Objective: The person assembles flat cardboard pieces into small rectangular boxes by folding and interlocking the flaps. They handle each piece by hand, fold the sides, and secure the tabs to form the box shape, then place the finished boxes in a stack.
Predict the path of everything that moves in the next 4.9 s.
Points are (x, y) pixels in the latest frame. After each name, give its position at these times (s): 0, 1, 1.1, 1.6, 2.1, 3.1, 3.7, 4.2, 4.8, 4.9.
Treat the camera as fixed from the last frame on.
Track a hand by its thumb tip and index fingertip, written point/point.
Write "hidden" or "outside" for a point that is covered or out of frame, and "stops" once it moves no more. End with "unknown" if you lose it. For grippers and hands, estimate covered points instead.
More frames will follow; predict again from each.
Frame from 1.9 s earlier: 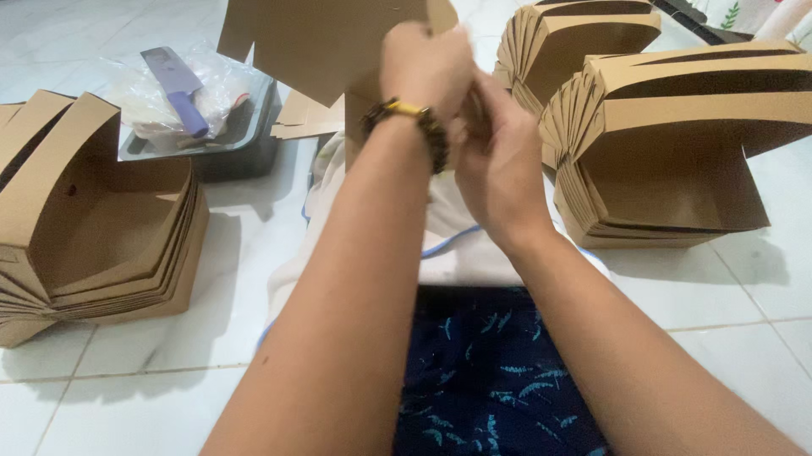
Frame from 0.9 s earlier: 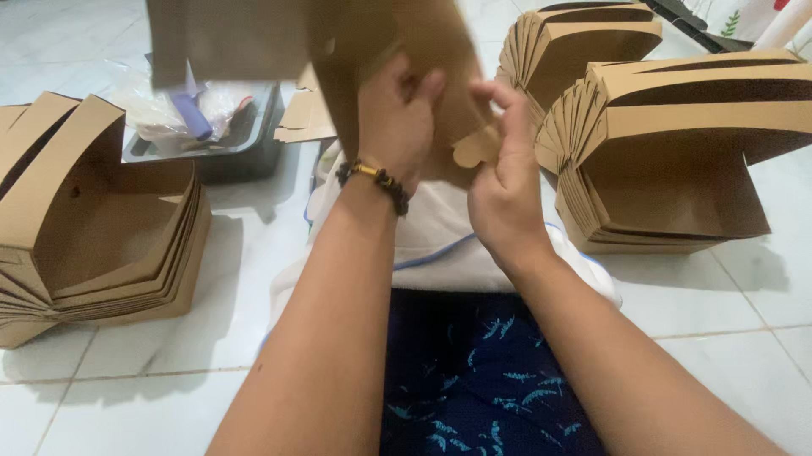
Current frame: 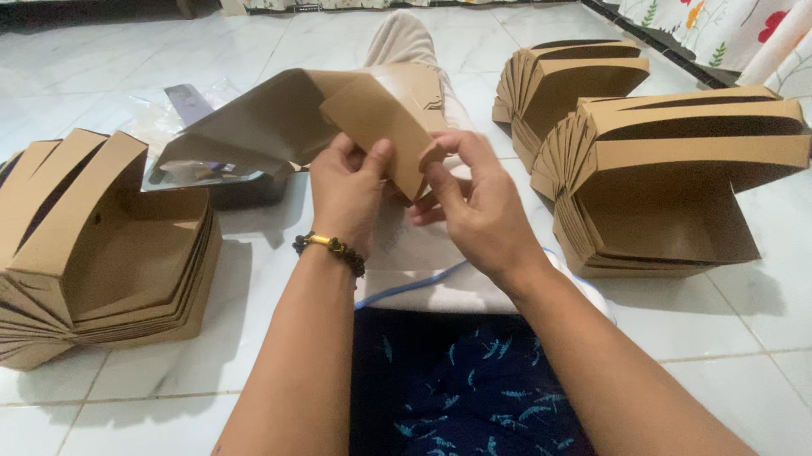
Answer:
brown cardboard clamshell box: (324, 124) (393, 117) (396, 114) (361, 120) (385, 124) (467, 131) (399, 125) (400, 132) stops
left hand: (386, 142)/(386, 131) (437, 160)/(429, 151) (433, 150)/(428, 147) (411, 138)/(418, 146) (441, 152)/(440, 163) (434, 219)/(444, 219) (435, 187)/(426, 189) (441, 184)/(436, 190) (446, 175)/(437, 186) (444, 174)/(437, 183)
right hand: (425, 164)/(423, 152) (459, 157)/(484, 144) (455, 151)/(476, 139) (472, 151)/(461, 199) (481, 151)/(457, 190) (485, 203)/(473, 193) (481, 181)/(473, 185) (454, 188)/(469, 174) (456, 183)/(479, 176) (458, 183)/(474, 182)

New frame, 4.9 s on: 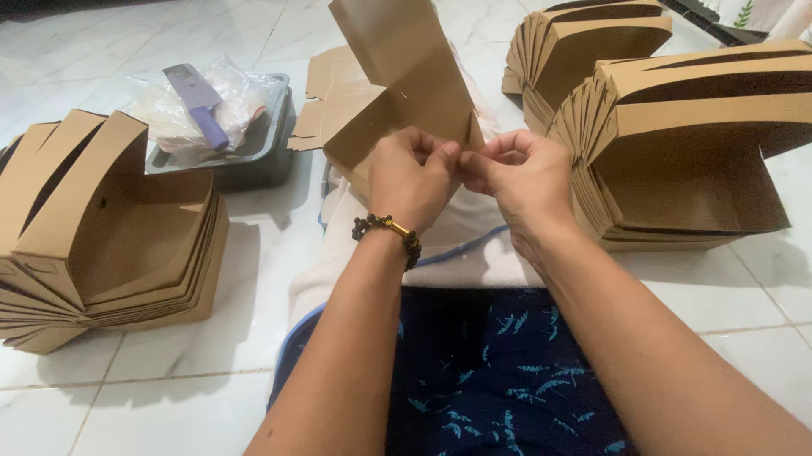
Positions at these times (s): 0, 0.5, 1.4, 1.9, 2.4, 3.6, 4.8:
brown cardboard clamshell box: (406, 101) (418, 102) (426, 93) (440, 119) (446, 142) (448, 138) (346, 129)
left hand: (451, 146)/(443, 157) (448, 135)/(436, 145) (468, 136)/(466, 122) (325, 145)/(320, 161) (322, 150)/(341, 171) (399, 100)/(374, 82) (429, 99)/(426, 60)
right hand: (465, 156)/(481, 155) (500, 122)/(492, 100) (497, 124)/(485, 143) (517, 141)/(500, 141) (518, 147)/(491, 166) (504, 168)/(507, 96) (450, 129)/(432, 131)

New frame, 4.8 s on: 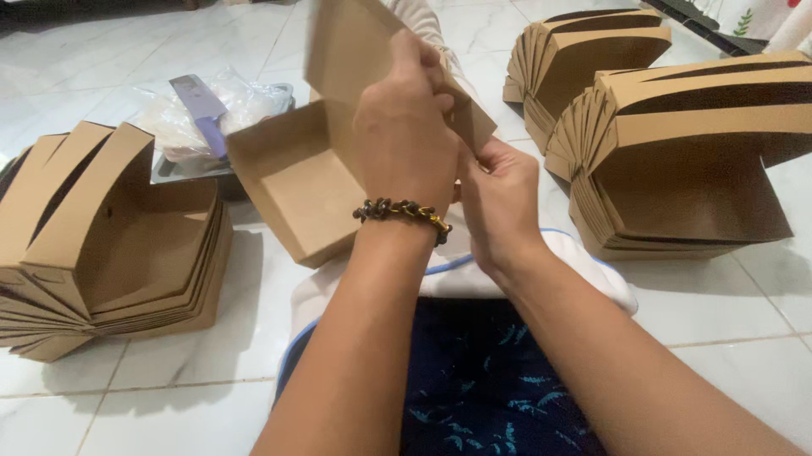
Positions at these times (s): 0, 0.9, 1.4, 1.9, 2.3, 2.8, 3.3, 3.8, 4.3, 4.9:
brown cardboard clamshell box: (349, 139) (355, 134) (370, 126) (362, 128) (358, 134) (345, 139) (357, 136) (384, 134) (388, 134) (448, 111)
left hand: (431, 110)/(428, 71) (430, 141)/(426, 139) (443, 138)/(440, 136) (448, 148)/(443, 148) (437, 150)/(437, 142) (446, 145)/(447, 139) (443, 134)/(440, 135) (452, 137)/(454, 150) (486, 145)/(481, 154) (475, 128)/(444, 145)
right hand: (452, 139)/(434, 140) (451, 150)/(450, 153) (463, 133)/(468, 133) (464, 135)/(465, 137) (459, 151)/(461, 144) (463, 153)/(503, 129) (460, 161)/(462, 133) (452, 176)/(455, 137) (450, 188)/(461, 157) (525, 155)/(501, 153)

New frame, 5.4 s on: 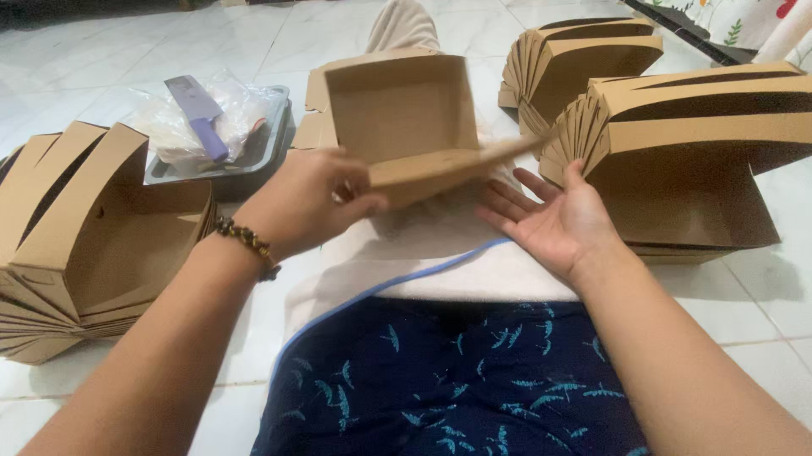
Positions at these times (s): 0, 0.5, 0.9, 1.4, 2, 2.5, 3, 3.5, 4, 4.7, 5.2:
brown cardboard clamshell box: (412, 137) (397, 152) (400, 150) (433, 100) (427, 99) (417, 101) (410, 103) (395, 107) (334, 142) (255, 170) (270, 189)
left hand: (379, 208)/(361, 207) (466, 227)/(464, 221) (480, 192)/(471, 203) (483, 160)/(481, 160) (469, 185)/(460, 186) (471, 189)/(467, 191) (469, 194)/(466, 189) (474, 182)/(474, 172) (421, 130)/(415, 118) (299, 78)/(302, 71) (222, 141)/(224, 145)
right hand: (580, 161)/(511, 175) (501, 198)/(486, 183) (506, 191)/(496, 190) (516, 152)/(511, 151) (488, 182)/(484, 187) (484, 185)/(485, 192) (485, 192)/(489, 191) (490, 179)/(490, 179) (427, 181)/(424, 115) (381, 146)/(357, 109) (363, 166)/(349, 151)

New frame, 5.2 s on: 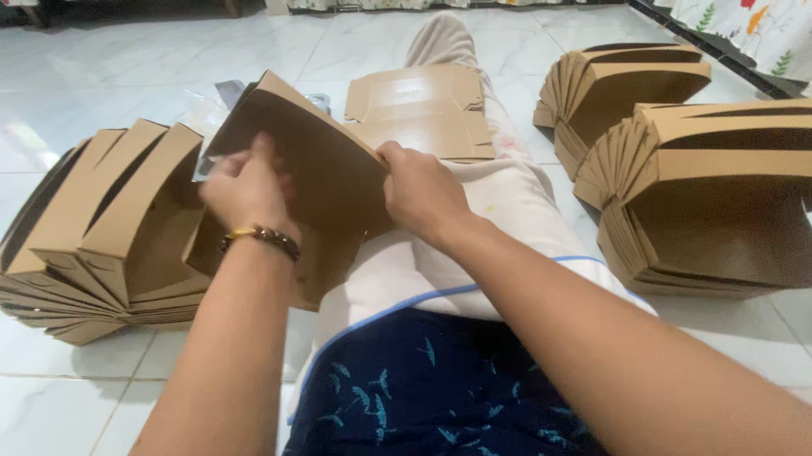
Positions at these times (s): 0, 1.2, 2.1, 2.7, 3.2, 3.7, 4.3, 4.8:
brown cardboard clamshell box: (302, 190) (235, 163) (409, 217) (470, 212) (486, 252) (501, 288) (493, 264) (474, 150)
left hand: (260, 140)/(260, 144) (124, 95)/(130, 87) (328, 179)/(349, 193) (352, 172)/(380, 149) (379, 163)/(384, 164) (430, 192)/(393, 210) (384, 191)/(397, 186) (306, 146)/(347, 176)
right hand: (394, 173)/(381, 158) (334, 264)/(344, 246) (489, 146)/(469, 147) (517, 183)/(512, 154) (536, 173)/(528, 148) (503, 195)/(531, 197) (524, 198)/(507, 190) (613, 159)/(610, 125)

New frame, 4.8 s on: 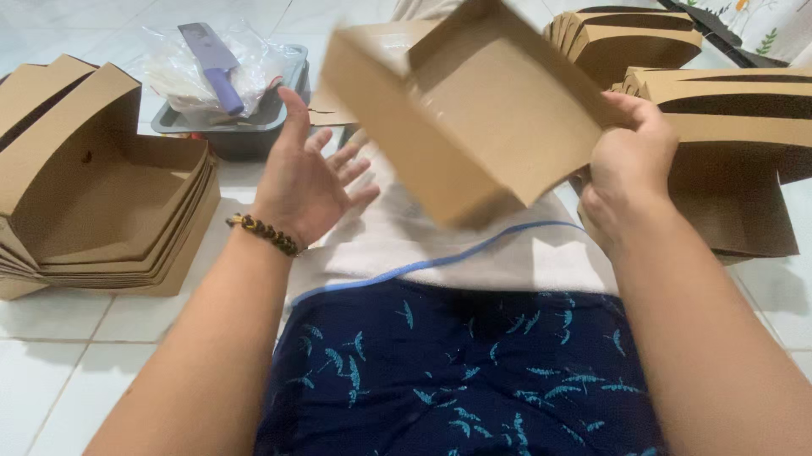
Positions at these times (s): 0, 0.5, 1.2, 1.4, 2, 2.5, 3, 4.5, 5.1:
brown cardboard clamshell box: (463, 117) (417, 109) (379, 115) (381, 107) (417, 139) (424, 170) (423, 157) (276, 180) (240, 223)
stack of nested cardboard boxes: (104, 180) (104, 180) (104, 180) (104, 180) (104, 180) (104, 180) (104, 180) (3, 205) (14, 202)
left hand: (284, 101)/(329, 139) (285, 96)/(357, 80) (272, 84)/(340, 65) (292, 77)/(357, 69) (297, 83)/(332, 106) (339, 135)/(339, 140) (314, 130)/(320, 138) (150, 242)/(60, 238) (202, 224)/(120, 213)
right hand: (604, 131)/(604, 95) (569, 120)/(540, 124) (435, 68)/(395, 105) (421, 102)/(415, 119) (427, 80)/(437, 93) (401, 118)/(395, 110) (335, 133)/(328, 65) (286, 268)/(248, 263) (266, 269)/(241, 269)

